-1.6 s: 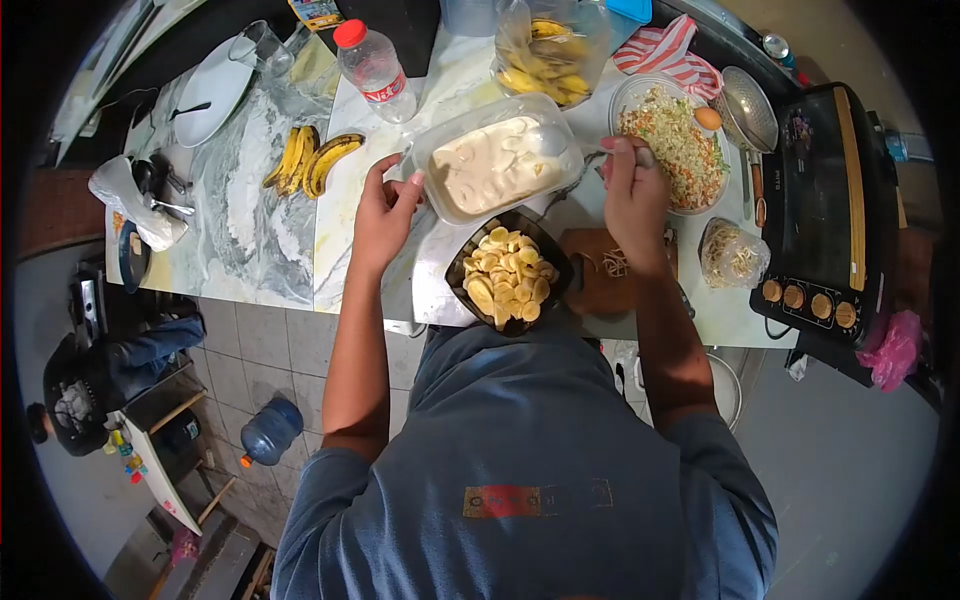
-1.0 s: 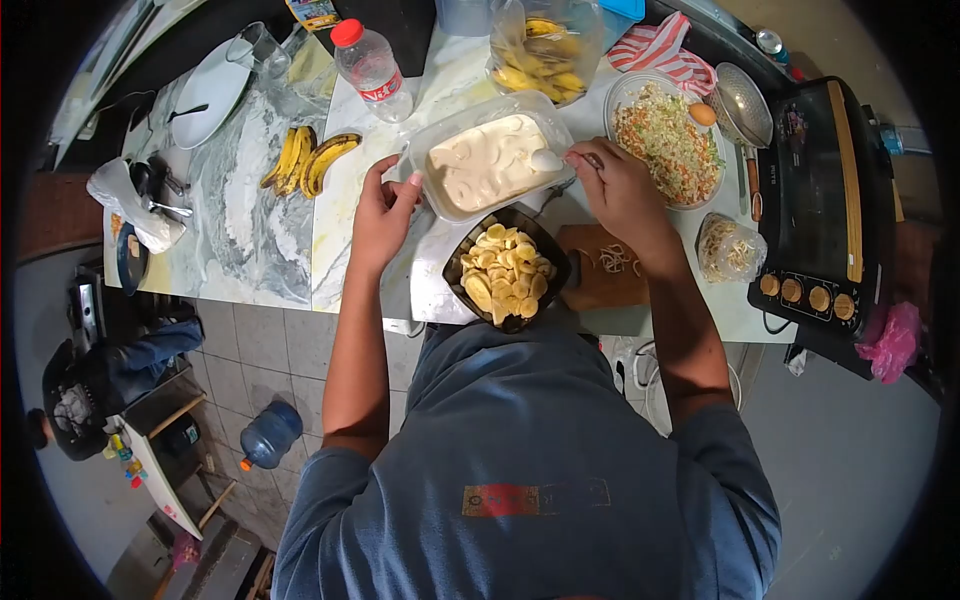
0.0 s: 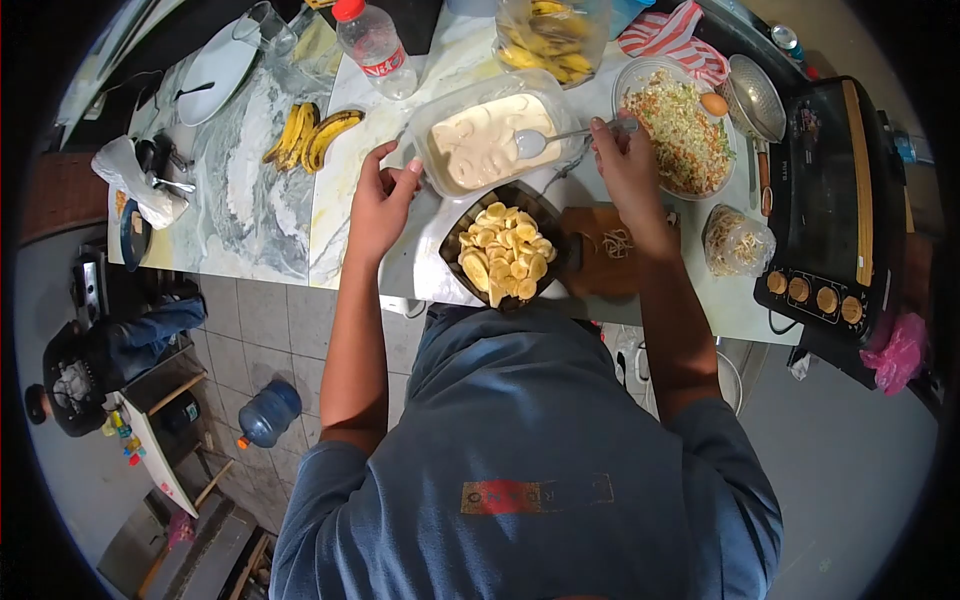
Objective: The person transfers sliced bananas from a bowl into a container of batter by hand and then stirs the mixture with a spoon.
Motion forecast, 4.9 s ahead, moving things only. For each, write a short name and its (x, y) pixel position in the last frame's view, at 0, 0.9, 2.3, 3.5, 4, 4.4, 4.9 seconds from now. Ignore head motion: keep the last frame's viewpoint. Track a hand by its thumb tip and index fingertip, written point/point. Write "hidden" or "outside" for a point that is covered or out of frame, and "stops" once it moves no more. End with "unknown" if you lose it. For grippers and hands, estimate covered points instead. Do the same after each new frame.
round banana slice: hidden hidden (551, 223) (523, 120) stops
left hand: (417, 164)/(400, 149) (417, 220)/(396, 200) (418, 201)/(401, 179) (457, 216)/(447, 192) (448, 215)/(441, 194) (511, 265)/(514, 244) (536, 273)/(540, 245)
right hand: (596, 123)/(604, 115) (506, 296)/(502, 270) (561, 238)/(563, 223) (534, 249)/(531, 238) (532, 214)/(527, 204) (564, 159)/(557, 141) (626, 205)/(628, 185)

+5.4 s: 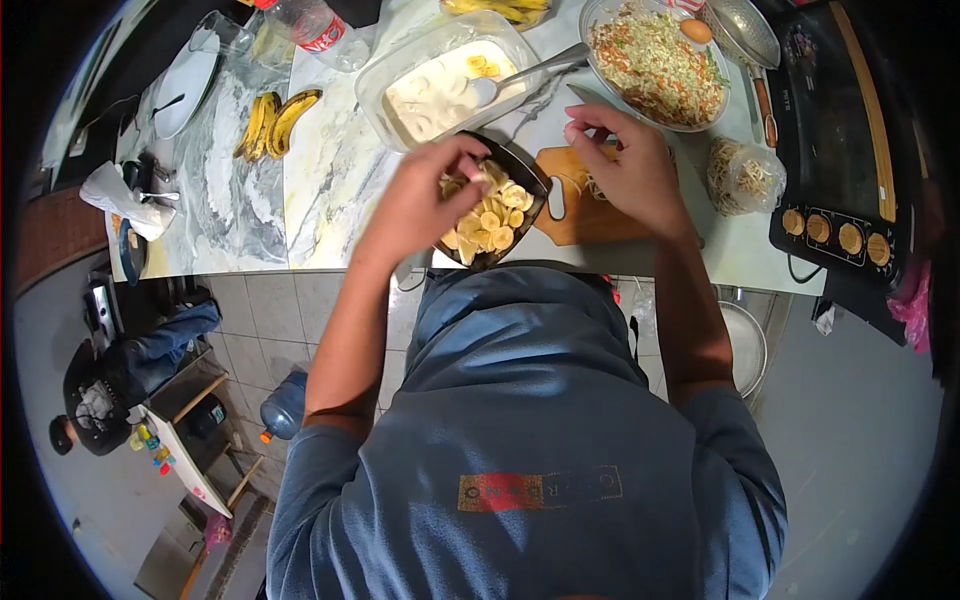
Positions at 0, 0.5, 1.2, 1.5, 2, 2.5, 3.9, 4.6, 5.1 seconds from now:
round banana slice: (451, 184) (412, 99) stops
round banana slice: hidden hidden (513, 223) (502, 125) (463, 95) stops
left hand: (478, 186)/(483, 154) (408, 132)/(393, 107) (391, 174)/(380, 150) (384, 181)/(372, 158) (381, 179)/(369, 156) (406, 174)/(394, 149) (406, 178)/(398, 152) (421, 182)/(413, 158) (399, 179)/(390, 156)
right hand: (574, 132)/(574, 113) (499, 246)/(512, 227) (509, 228)/(522, 222) (493, 136)/(508, 128) (494, 135)/(488, 110) (496, 233)/(483, 214) (490, 174)/(482, 156) (494, 187)/(496, 179) (447, 100)/(457, 84)

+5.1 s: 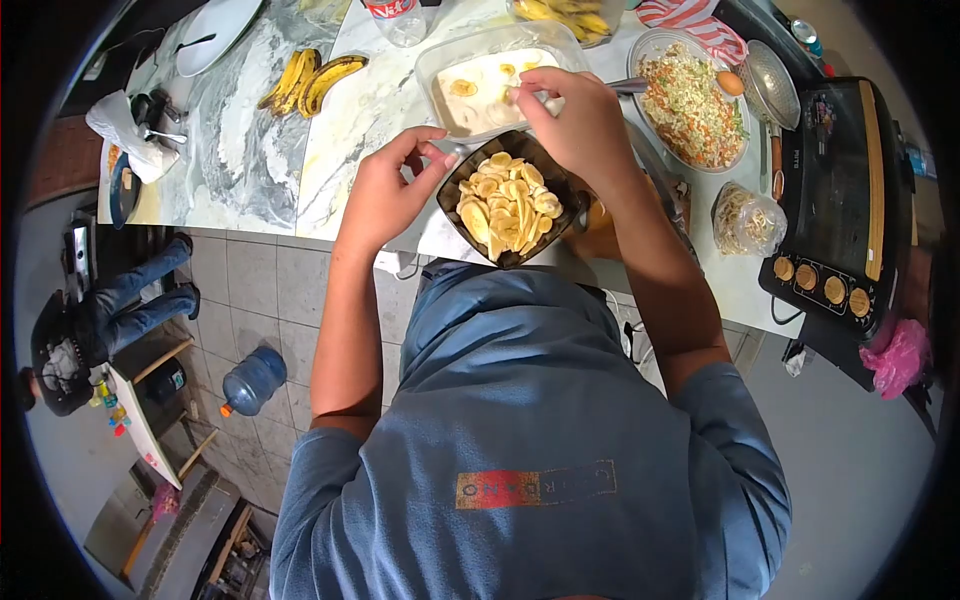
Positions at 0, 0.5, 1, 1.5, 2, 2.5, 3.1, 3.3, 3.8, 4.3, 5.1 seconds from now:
round banana slice: (511, 94) (486, 89) stops
left hand: (450, 163)/(444, 139) (448, 169)/(443, 145) (451, 180)/(445, 156) stops
right hand: (519, 98)/(530, 86) (511, 239)/(499, 208) (509, 239)/(505, 213) (505, 220)/(502, 204) (515, 220)/(505, 209) (528, 228)/(528, 221) (514, 223)/(514, 215) (514, 225)/(513, 218) (519, 234)/(523, 222) (516, 229)/(521, 218) (508, 223)/(519, 216)

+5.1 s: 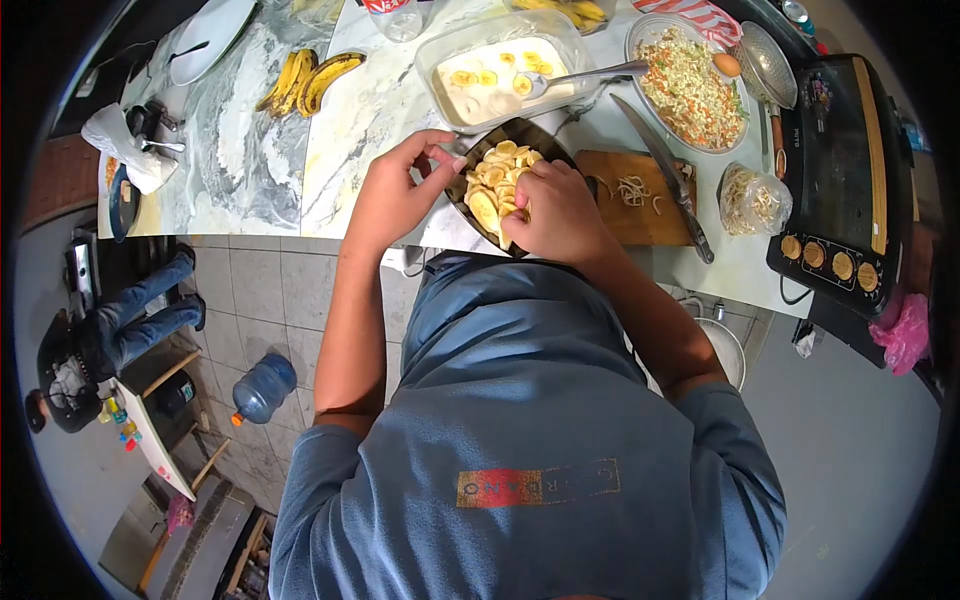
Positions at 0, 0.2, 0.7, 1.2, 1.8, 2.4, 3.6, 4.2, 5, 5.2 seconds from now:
left hand: (458, 167)/(452, 143) (454, 168)/(450, 143) (450, 168)/(446, 143) (454, 169)/(449, 144) (446, 171)/(442, 146) (452, 171)/(444, 147) (453, 174)/(447, 152) (479, 213)/(466, 190) (479, 222)/(461, 205) (476, 213)/(459, 195)
right hand: (517, 210)/(528, 202) (515, 208)/(528, 200) (516, 200)/(514, 187) (511, 189)/(514, 179) (505, 184)/(507, 180) (505, 189)/(505, 173) (542, 186)/(527, 166) (524, 231)/(507, 199) (526, 231)/(509, 204) (526, 232)/(516, 212)

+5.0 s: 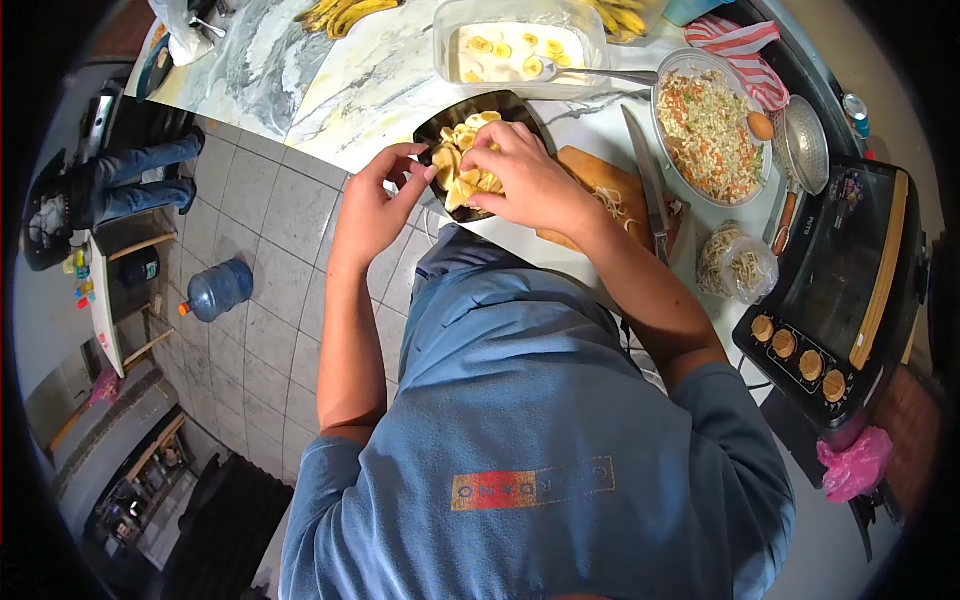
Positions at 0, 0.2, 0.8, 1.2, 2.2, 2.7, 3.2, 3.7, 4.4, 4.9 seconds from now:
long banana slice: hidden hidden hidden hidden (490, 127) (501, 95) (478, 41) (473, 56) stops
long banana slice: hidden hidden hidden hidden (496, 114) (505, 78) (560, 54) (555, 35) stops
left hand: (431, 174)/(422, 154) (430, 164)/(423, 144) (418, 136)/(414, 117) (418, 129)/(416, 108) (457, 132)/(451, 87) (462, 95)/(457, 60) (469, 39)/(464, 26) (437, 62)/(430, 52) (440, 94)/(434, 94) (430, 106)/(427, 103)
right hand: (477, 200)/(468, 168) (477, 201)/(474, 179) (479, 186)/(477, 178) (484, 188)/(480, 179) (509, 100)/(503, 98) (519, 63)/(516, 64) (585, 34)/(579, 36) (579, 41)/(590, 30) (500, 187)/(493, 152) (509, 192)/(506, 174)

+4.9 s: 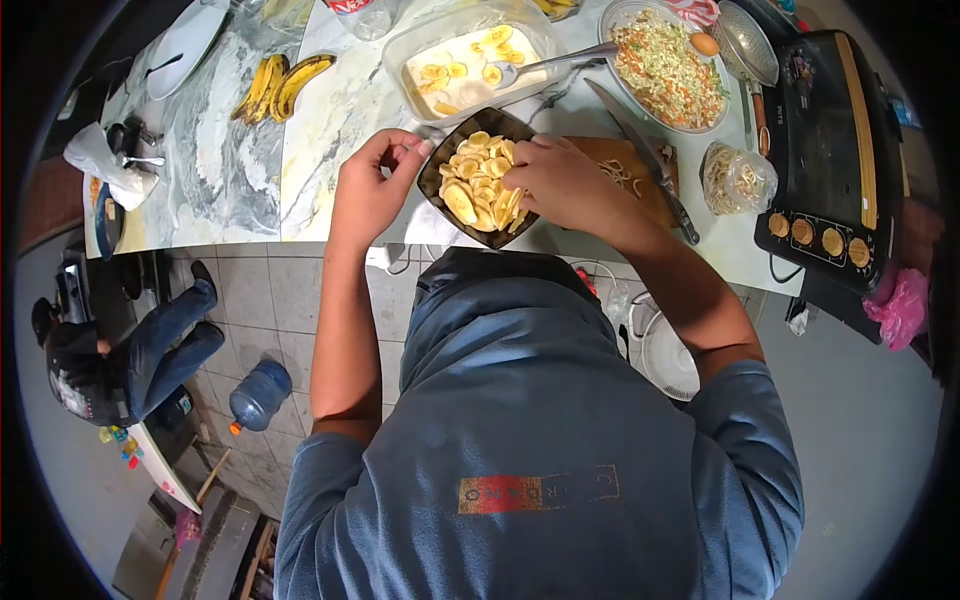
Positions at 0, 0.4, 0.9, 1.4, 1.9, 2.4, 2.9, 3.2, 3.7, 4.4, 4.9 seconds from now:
long banana slice: hidden hidden hidden (510, 154) (456, 35) (449, 52) stops
left hand: (423, 152)/(415, 149) (422, 164)/(413, 163) (418, 179)/(410, 177) (416, 172)/(407, 171) (405, 155)/(398, 150) (409, 147)/(401, 147) (412, 167)/(404, 166) (413, 176)/(404, 174) (409, 189)/(400, 189) (421, 190)/(413, 191) (417, 191)/(410, 193)
right hand: (525, 201)/(517, 187) (529, 187)/(524, 181) (521, 198)/(514, 192) (519, 170)/(511, 163) (469, 34)/(466, 25) (521, 206)/(507, 198) (513, 222)/(507, 217) (512, 223)/(505, 222) (531, 193)/(514, 196) (527, 202)/(521, 199) (536, 204)/(535, 196)

